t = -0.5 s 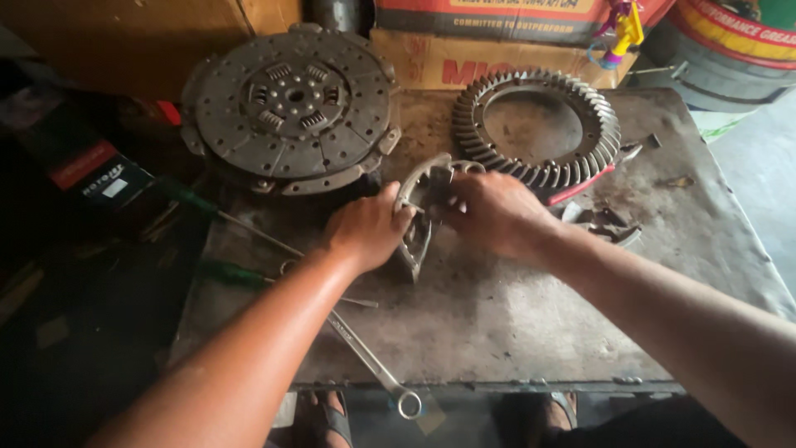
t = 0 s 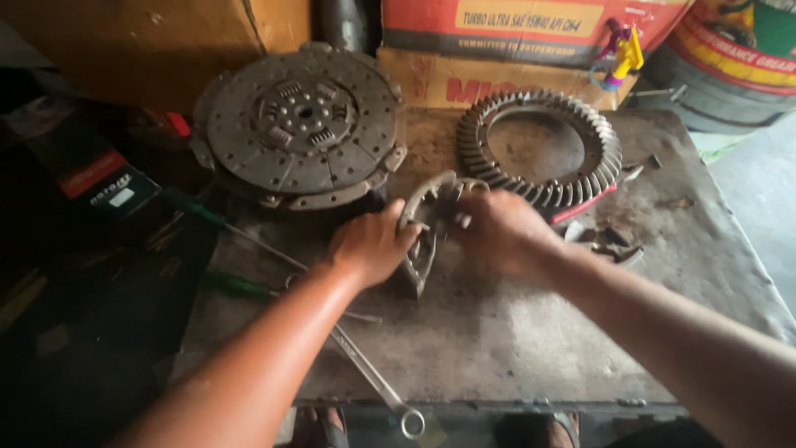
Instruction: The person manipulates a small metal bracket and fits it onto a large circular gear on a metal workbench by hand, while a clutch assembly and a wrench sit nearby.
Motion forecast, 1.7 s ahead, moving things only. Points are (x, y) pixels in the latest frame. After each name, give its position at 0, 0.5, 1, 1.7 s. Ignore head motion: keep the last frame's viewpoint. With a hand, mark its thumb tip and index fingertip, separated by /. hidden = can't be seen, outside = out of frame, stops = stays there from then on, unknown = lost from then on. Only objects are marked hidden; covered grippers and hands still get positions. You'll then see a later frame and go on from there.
right hand: (443, 226)/(452, 221) (441, 223)/(442, 211) (434, 228)/(435, 217) (437, 219)/(432, 212)

